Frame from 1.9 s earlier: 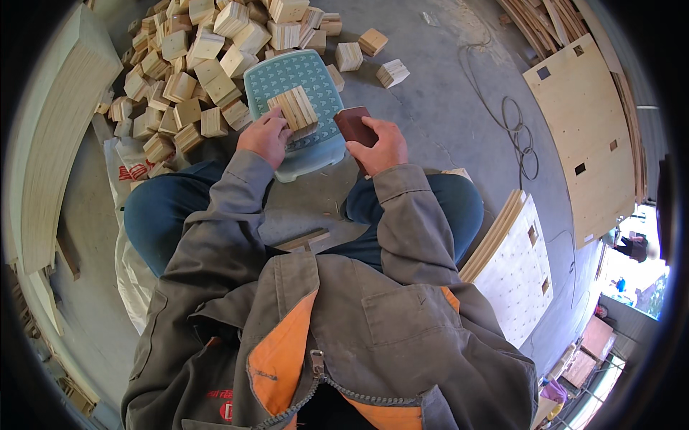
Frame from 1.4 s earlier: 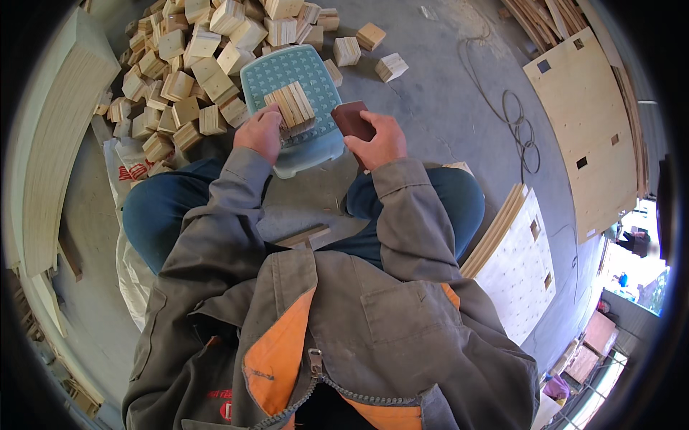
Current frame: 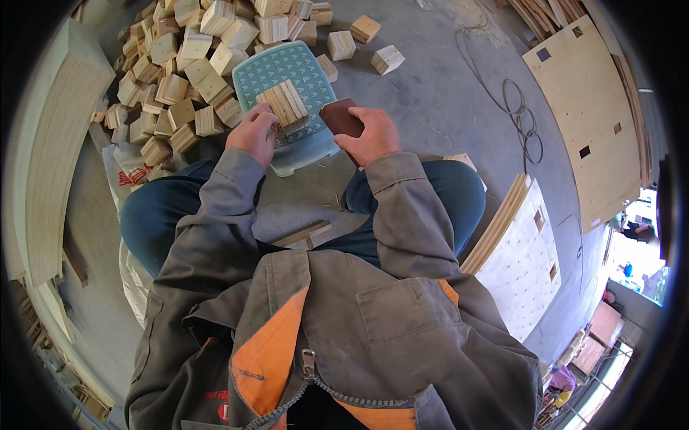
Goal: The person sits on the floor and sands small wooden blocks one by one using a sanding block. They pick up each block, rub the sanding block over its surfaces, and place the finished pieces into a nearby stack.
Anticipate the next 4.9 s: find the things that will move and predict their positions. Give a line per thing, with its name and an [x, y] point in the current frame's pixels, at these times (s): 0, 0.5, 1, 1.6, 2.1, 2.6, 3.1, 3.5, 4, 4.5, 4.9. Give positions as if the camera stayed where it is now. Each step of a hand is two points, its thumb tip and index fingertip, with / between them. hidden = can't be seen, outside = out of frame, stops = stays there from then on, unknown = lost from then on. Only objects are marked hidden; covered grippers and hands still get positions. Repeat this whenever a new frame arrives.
layered plywood block: [283, 106] [285, 107] [283, 109] [289, 114] [283, 115] [283, 115] [282, 116] [280, 117] [279, 118] [282, 119] [294, 116]
reddish-brown sanding block: [342, 120] [341, 120] [340, 122] [317, 106] [301, 108] [300, 108] [300, 108] [297, 109] [297, 110] [302, 110] [325, 120]
left hand: [273, 136]/[272, 123] [273, 135]/[271, 127] [271, 135]/[268, 127] [274, 138]/[270, 132] [271, 143]/[270, 136] [276, 141]/[272, 134] [272, 140]/[271, 137] [281, 160]/[274, 158] [269, 145]/[260, 134] [281, 154]/[254, 105] [296, 143]/[269, 95]
right hand: [339, 140]/[352, 110] [339, 140]/[351, 112] [338, 141]/[351, 112] [318, 130]/[325, 97] [302, 134]/[301, 104] [302, 135]/[300, 105] [300, 136]/[299, 107] [297, 136]/[296, 107] [299, 136]/[298, 107] [305, 131]/[307, 102] [322, 146]/[324, 110]

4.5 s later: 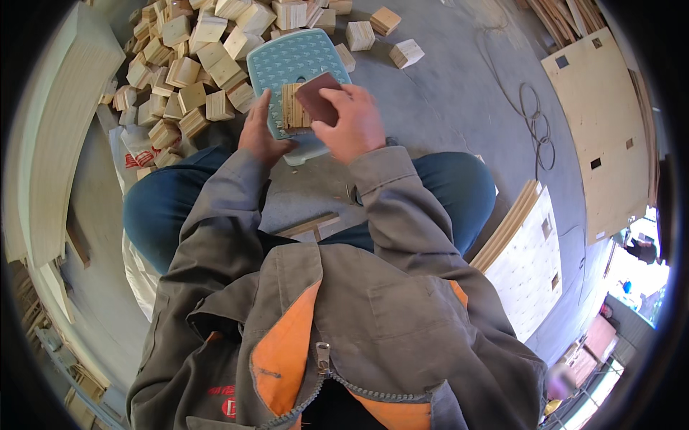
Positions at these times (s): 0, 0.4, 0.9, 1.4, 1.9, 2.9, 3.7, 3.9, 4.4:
layered plywood block: [297, 107] [310, 106] [310, 99] [315, 95] [314, 105] [321, 102] stops
reddish-brown sanding block: [320, 100] [344, 112] [313, 109] [318, 111] [311, 69] [322, 51] [341, 64] [336, 61] [360, 126]
left hand: [295, 143]/[269, 91] [311, 133]/[285, 82] [324, 127]/[294, 87] stops
right hand: [321, 122]/[326, 92] [338, 139]/[343, 102] [315, 131]/[307, 100] [315, 133]/[311, 102] [306, 89]/[307, 62] [317, 68]/[325, 41] [333, 62]/[337, 51] [330, 59]/[336, 48] [350, 134]/[365, 105]

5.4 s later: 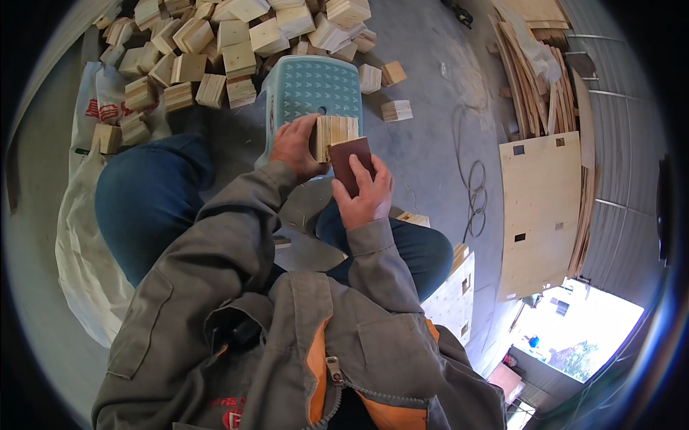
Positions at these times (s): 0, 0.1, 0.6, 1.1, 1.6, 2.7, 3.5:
layered plywood block: [336, 135] [331, 136] [325, 138] [322, 132] [320, 143] [327, 132] [331, 140]
reddish-brown sanding block: [352, 166] [349, 148] [343, 122] [336, 142] [336, 122] [341, 147] [340, 91]
right hand: [336, 183]/[352, 155] [335, 165]/[350, 137] [330, 141]/[344, 113] [324, 162]/[333, 134] [323, 142]/[336, 114] [327, 167]/[339, 138] [332, 109]/[345, 83]

